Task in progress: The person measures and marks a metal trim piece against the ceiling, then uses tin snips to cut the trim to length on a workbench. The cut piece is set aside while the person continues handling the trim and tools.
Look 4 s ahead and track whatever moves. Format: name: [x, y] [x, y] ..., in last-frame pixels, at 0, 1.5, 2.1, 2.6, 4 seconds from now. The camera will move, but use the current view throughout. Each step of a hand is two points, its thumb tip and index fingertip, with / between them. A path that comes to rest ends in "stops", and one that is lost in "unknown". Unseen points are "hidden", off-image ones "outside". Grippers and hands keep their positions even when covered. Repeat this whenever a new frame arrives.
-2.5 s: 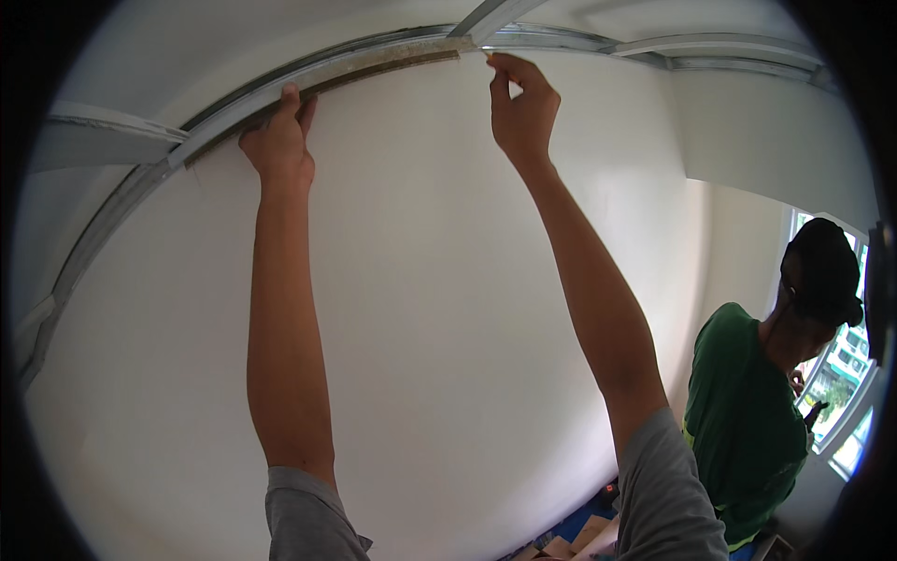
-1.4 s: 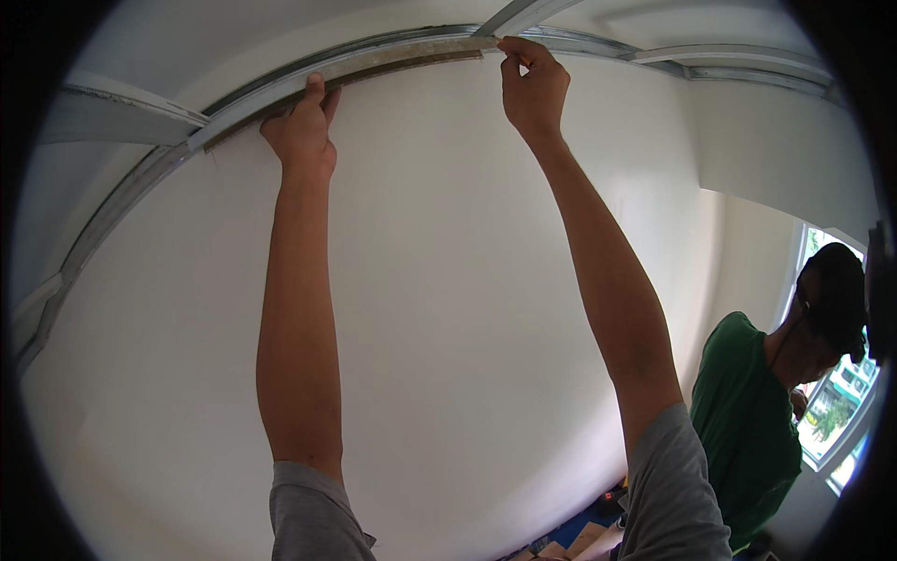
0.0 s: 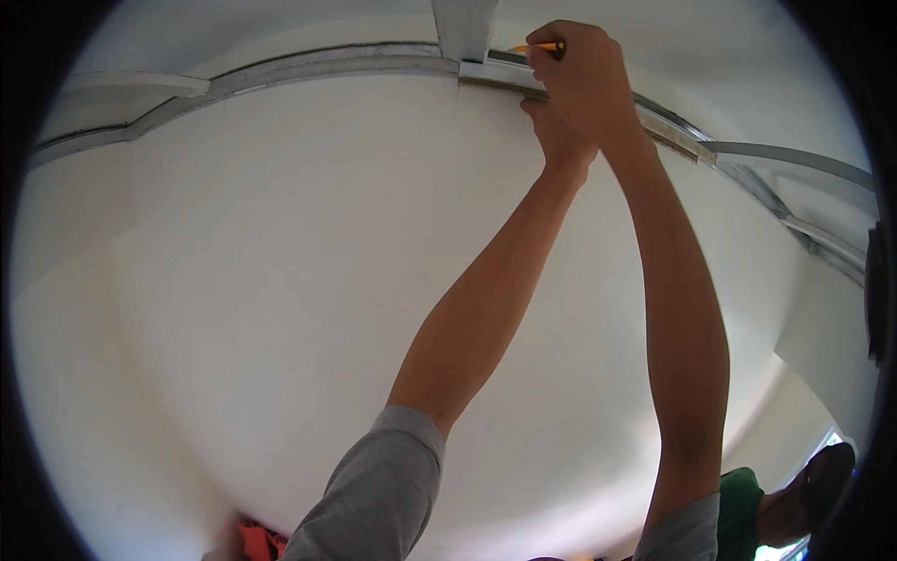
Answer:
wood-grain metal trim piece: [540, 84] [576, 100] [574, 101] [630, 117] [611, 111]
orange pencil: [538, 48] [498, 57] [504, 59] [513, 73] [488, 75]
left hand: [597, 96]/[552, 91] [595, 104]/[545, 98] [597, 107]/[543, 93] [599, 105]/[570, 97] [604, 97]/[590, 115]
right hand: [528, 50]/[531, 46] [499, 42]/[513, 50] [503, 44]/[515, 55] [512, 77]/[502, 62] [494, 83]/[485, 67]

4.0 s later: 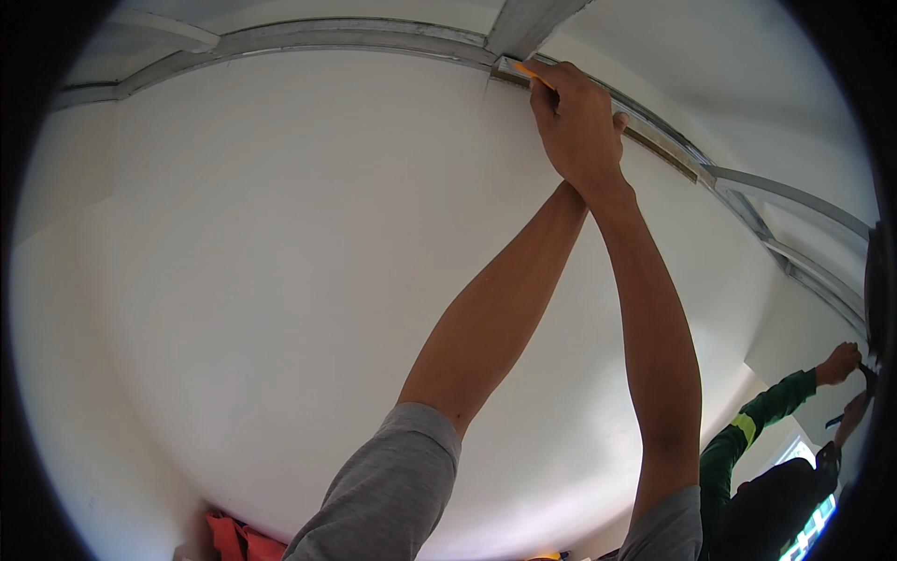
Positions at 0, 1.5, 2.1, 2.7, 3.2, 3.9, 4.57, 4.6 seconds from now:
wood-grain metal trim piece: [631, 125] [626, 129] [627, 126] [628, 130] [602, 110] [415, 343] [358, 423] [355, 428]
orange pencil: [528, 72] [524, 102] [535, 79] [533, 82] [575, 145] [466, 538] outside outside
left hand: [628, 111]/[609, 124] [624, 112]/[606, 131] [626, 116]/[608, 131] [622, 122]/[603, 119] [623, 122]/[603, 110] [368, 361]/[344, 296] [297, 390]/[307, 339] [294, 391]/[307, 341]
right hand: [535, 81]/[526, 63] [529, 119]/[518, 100] [529, 83]/[524, 65] [530, 88]/[525, 69] [574, 159]/[569, 132] [464, 547]/[469, 536] outside outside

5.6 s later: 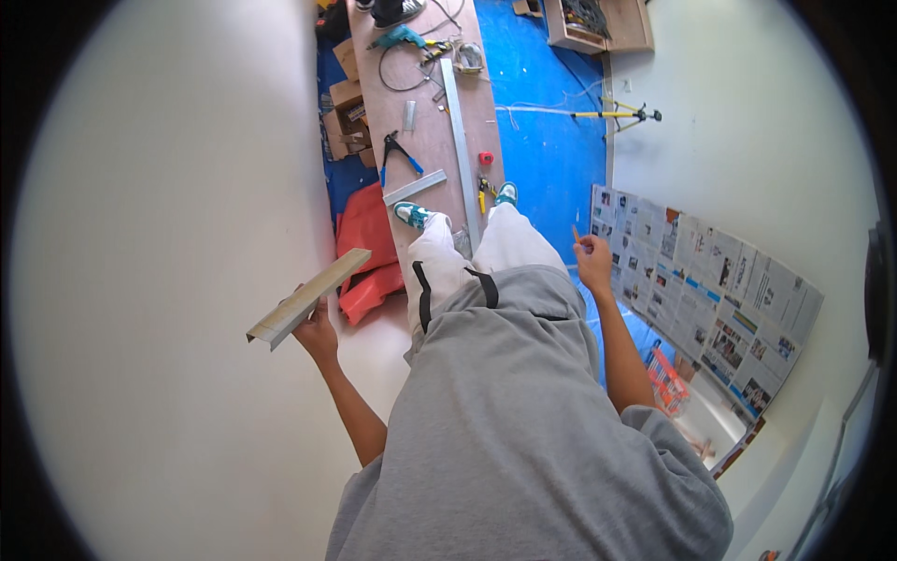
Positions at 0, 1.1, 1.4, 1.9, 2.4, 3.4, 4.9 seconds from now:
wood-grain metal trim piece: [311, 296] [383, 258] [433, 203] [488, 162] [453, 188] [447, 186] [647, 191]
orange pencil: [577, 237] [614, 210] [630, 224] [569, 211] [475, 155] [470, 149] [470, 149]
yellow and black tin snips: [484, 192] [484, 192] [484, 192] [484, 192] [484, 192] [484, 192] [596, 237]
left hand: [322, 295]/[300, 292] [391, 263]/[362, 253] [438, 209]/[411, 192] [496, 166]/[473, 145] [459, 187]/[433, 179] [440, 171]/[422, 166] [651, 191]/[650, 186]
right hand: [579, 243]/[585, 241] [608, 222]/[608, 221] [621, 235]/[622, 235] [561, 221]/[562, 221] [471, 159]/[473, 158] [485, 200]/[485, 199] [591, 224]/[591, 232]

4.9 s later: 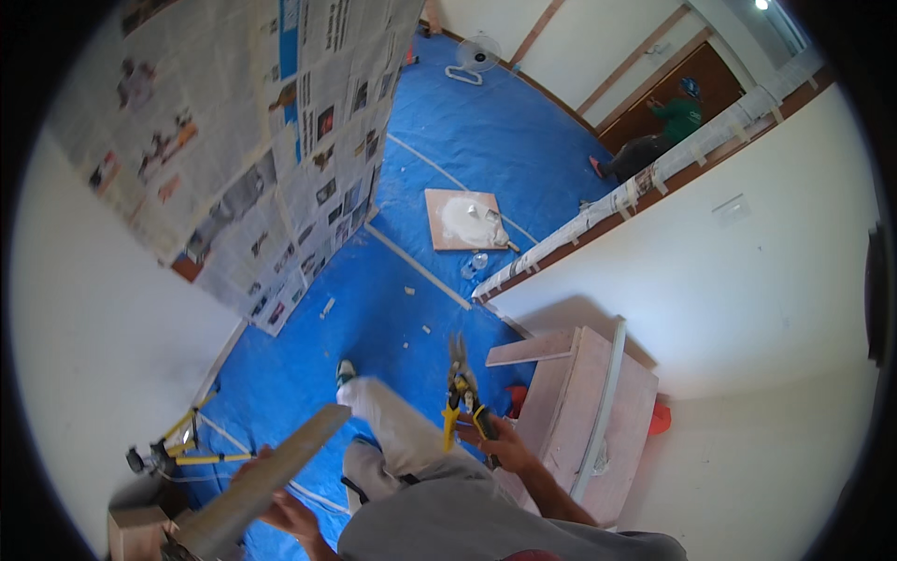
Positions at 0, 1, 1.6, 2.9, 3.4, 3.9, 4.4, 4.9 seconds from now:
wood-grain metal trim piece: [273, 473] [524, 390] [498, 539] [586, 337] [549, 300] [532, 280] [511, 172] [462, 139]
yellow and black tin snips: [461, 393] [530, 466] outside [466, 547] [513, 463] [537, 330] [481, 165] [434, 139]
left hand: [269, 485]/[247, 463] [490, 442]/[521, 404] outside/[479, 543] [589, 428]/[604, 386] [528, 374]/[541, 354] [496, 364]/[531, 355] [464, 204]/[487, 197] [435, 153]/[437, 152]
right hand: [475, 448]/[464, 412] [436, 475]/[485, 463] outside [439, 531]/[481, 531] [486, 460]/[537, 450] [496, 369]/[579, 353] [457, 212]/[521, 183] [474, 182]/[492, 186]

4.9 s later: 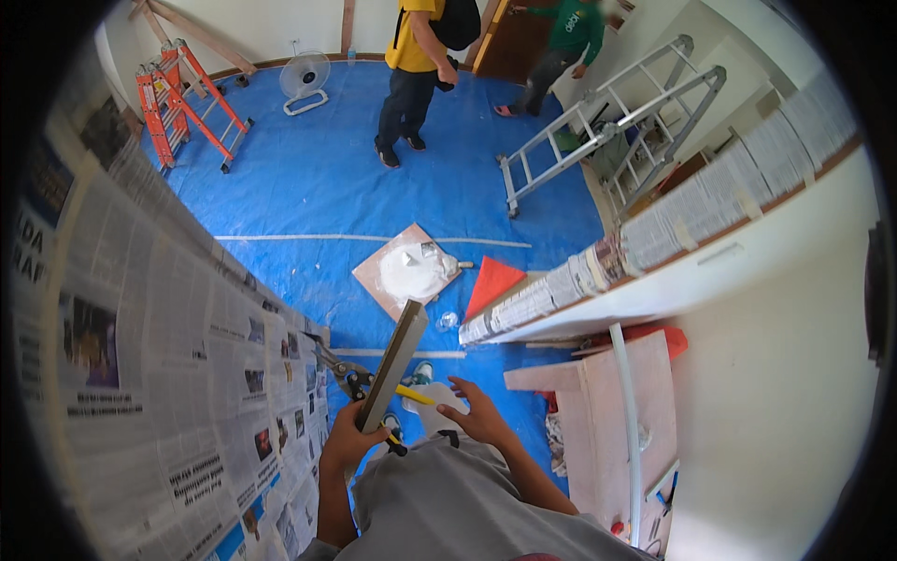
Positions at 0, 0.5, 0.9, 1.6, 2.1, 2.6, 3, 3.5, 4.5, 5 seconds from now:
wood-grain metal trim piece: [391, 369] [343, 246] [310, 184] [273, 142] [273, 106] [281, 103] [290, 94] [298, 93] [290, 103] [290, 99]
yellow and black tin snips: [364, 386] [329, 255] [299, 189] [269, 146] [279, 109] [282, 105] [291, 95] [297, 93] [289, 103] [292, 99]
left hand: [389, 432]/[382, 408] [354, 295]/[347, 268] [323, 214]/[318, 199] [293, 152]/[285, 151] [297, 113]/[288, 115] [301, 109]/[290, 111] [308, 101]/[299, 102] [317, 97]/[307, 100] [310, 104]/[299, 109] [310, 99]/[301, 106]
right hand: [437, 410]/[450, 377] [429, 250]/[429, 242] [413, 174]/[417, 167] [422, 88]/[426, 90] [427, 95]/[431, 101] [436, 104]/[439, 109] [437, 97]/[441, 107] [427, 80]/[434, 87] [418, 89]/[425, 91] [405, 60]/[413, 64]

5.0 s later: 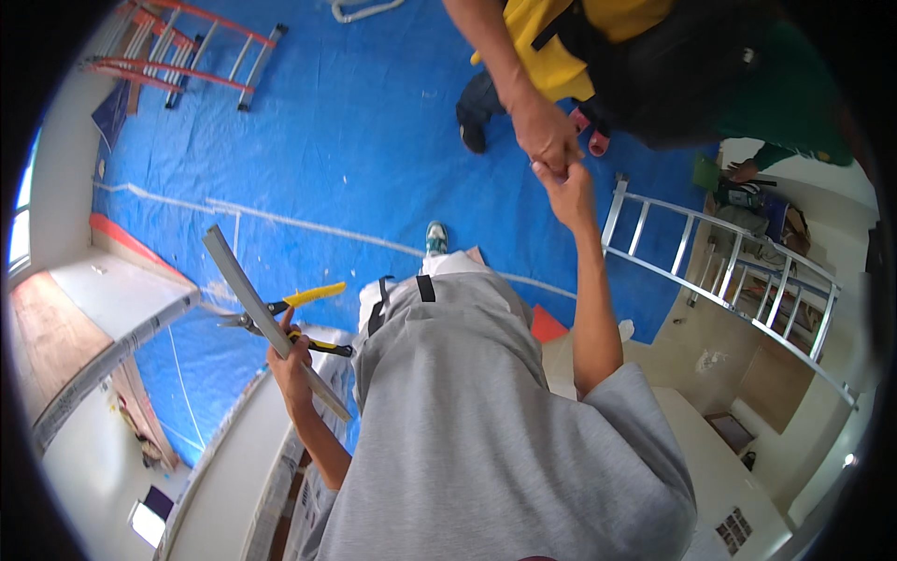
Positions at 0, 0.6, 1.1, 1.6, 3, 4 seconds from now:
wood-grain metal trim piece: [266, 323] [212, 298] [215, 365] [175, 388] [429, 455] [477, 557]
yellow and black tin snips: [269, 321] [251, 299] hidden hidden [423, 414] [429, 537]
left hand: [301, 340]/[291, 312] [279, 321]/[246, 287] [188, 390]/[161, 333] [160, 390]/[125, 310] [373, 452]/[410, 431] [473, 552]/[483, 552]
right hand: [530, 167]/[546, 159] [626, 216]/[590, 202] [476, 358]/[454, 337] [650, 240]/[659, 211] [380, 429]/[406, 414] [428, 537]/[430, 529]

